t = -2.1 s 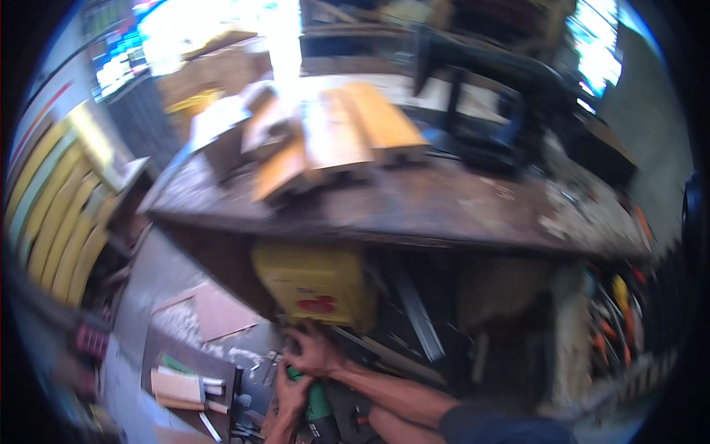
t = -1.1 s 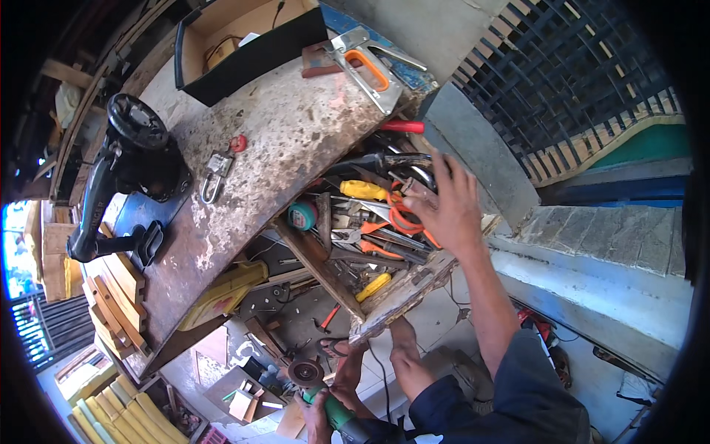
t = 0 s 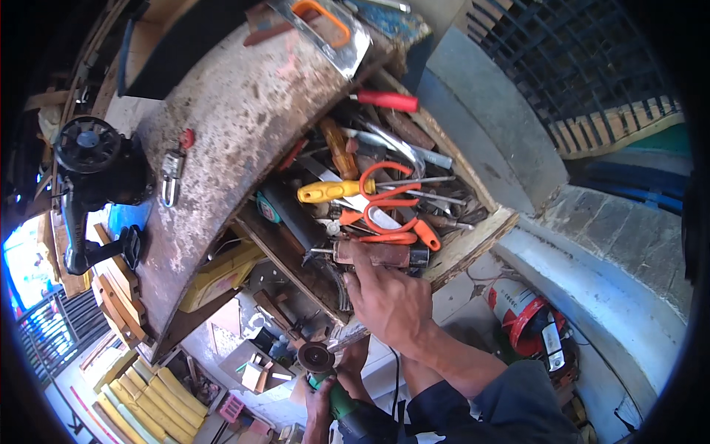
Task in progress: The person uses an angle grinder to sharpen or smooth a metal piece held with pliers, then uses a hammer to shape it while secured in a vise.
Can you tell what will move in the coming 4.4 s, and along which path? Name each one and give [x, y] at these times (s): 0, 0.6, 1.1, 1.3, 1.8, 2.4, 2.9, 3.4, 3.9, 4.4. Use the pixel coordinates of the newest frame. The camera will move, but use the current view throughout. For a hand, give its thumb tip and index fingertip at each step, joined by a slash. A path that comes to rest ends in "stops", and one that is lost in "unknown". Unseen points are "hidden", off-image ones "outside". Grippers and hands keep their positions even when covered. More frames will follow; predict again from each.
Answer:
green angle grinder: [336, 395] [344, 409] [344, 393] [343, 394] [312, 394] [255, 337] [266, 303] [266, 293] [273, 290] [281, 308]
metal pliers: hidden hidden hidden hidden hidden [249, 348] [249, 348] [265, 332] [264, 357] [276, 357]
reddish-brown sanding drum with metal shaft: [377, 254] [374, 267] [372, 287] [370, 288] [337, 260] hidden hidden hidden hidden hidden
left hand: [332, 378]/[315, 373] [336, 385]/[320, 374] [338, 378]/[324, 375] [333, 380]/[323, 379] [296, 388]/[299, 374] [281, 361]/[284, 340] [300, 312]/[281, 309] [281, 317]/[275, 320] [286, 340]/[287, 340] [301, 335]/[306, 335]
right hand: [353, 280]/[357, 241] [342, 298]/[351, 255] [346, 328]/[353, 297] [354, 314]/[360, 287] [303, 399]/[307, 364] [248, 354]/[257, 343] [261, 311]/[265, 308] [271, 301]/[268, 292] [282, 298]/[271, 286] [292, 310]/[276, 300]

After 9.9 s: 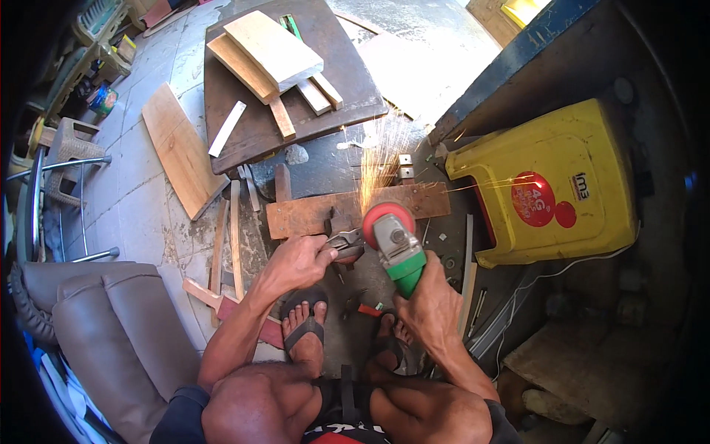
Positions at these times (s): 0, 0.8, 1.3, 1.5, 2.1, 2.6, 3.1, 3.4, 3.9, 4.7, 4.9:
green angle grinder: [402, 260] [394, 260] [396, 256] [408, 254] [415, 250] [404, 254] [424, 246] [395, 262] [410, 256] [396, 262] [405, 260]
right hand: [402, 295]/[428, 252] [397, 296]/[424, 252] [391, 294]/[421, 251] [402, 289]/[432, 250] [407, 287]/[438, 248] [397, 291]/[427, 250] [413, 281]/[445, 246] [391, 298]/[421, 254] [403, 293]/[434, 254] [393, 300]/[422, 256] [399, 297]/[430, 256]

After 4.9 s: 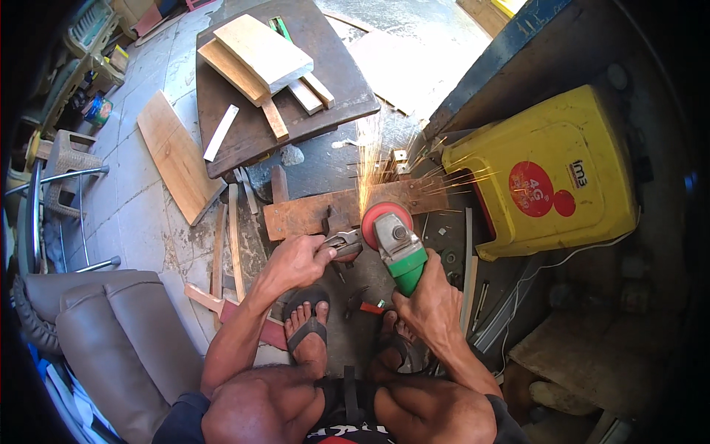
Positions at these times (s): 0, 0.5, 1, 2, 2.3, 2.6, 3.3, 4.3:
green angle grinder: [404, 256] [420, 247] [395, 263] [390, 263] [403, 254] [414, 253] [393, 260] [424, 245]
right hand: [400, 294]/[429, 251] [412, 283]/[442, 247] [394, 298]/[420, 254] [393, 299]/[415, 253] [402, 292]/[428, 248] [409, 287]/[439, 247] [395, 299]/[419, 254] [415, 283]/[446, 245]

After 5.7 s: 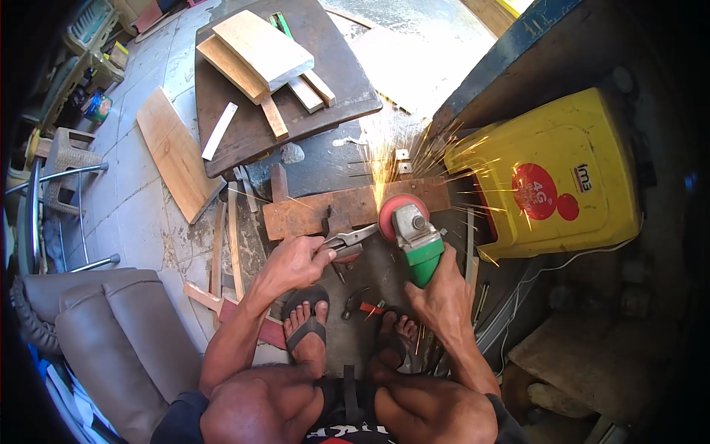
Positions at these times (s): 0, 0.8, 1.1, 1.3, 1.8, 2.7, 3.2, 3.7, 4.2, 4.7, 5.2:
green angle grinder: [420, 248] [406, 260] [418, 255] [427, 250] [416, 279] [412, 272] [415, 271] stops
right hand: [413, 285]/[442, 245] [406, 297]/[433, 253] [413, 293]/[444, 251] [418, 288]/[449, 249] [410, 315]/[435, 275] [409, 309]/[433, 271] stops

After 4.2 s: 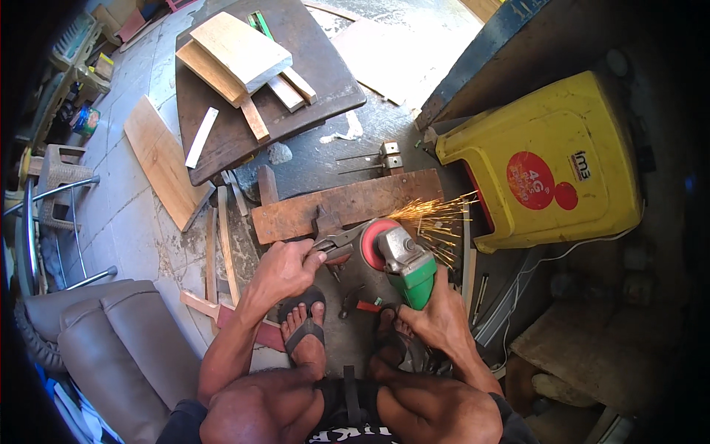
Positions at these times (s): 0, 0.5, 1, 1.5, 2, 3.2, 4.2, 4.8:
green angle grinder: [413, 269] [414, 270] [411, 273] [410, 275] [407, 271] [407, 265] [397, 275] [391, 273]
right hand: [406, 305]/[431, 267] [406, 306]/[433, 265] [406, 307]/[430, 267] [405, 309]/[428, 270] [403, 308]/[426, 269] [403, 306]/[429, 264] [394, 313]/[421, 269] [394, 311]/[413, 267]

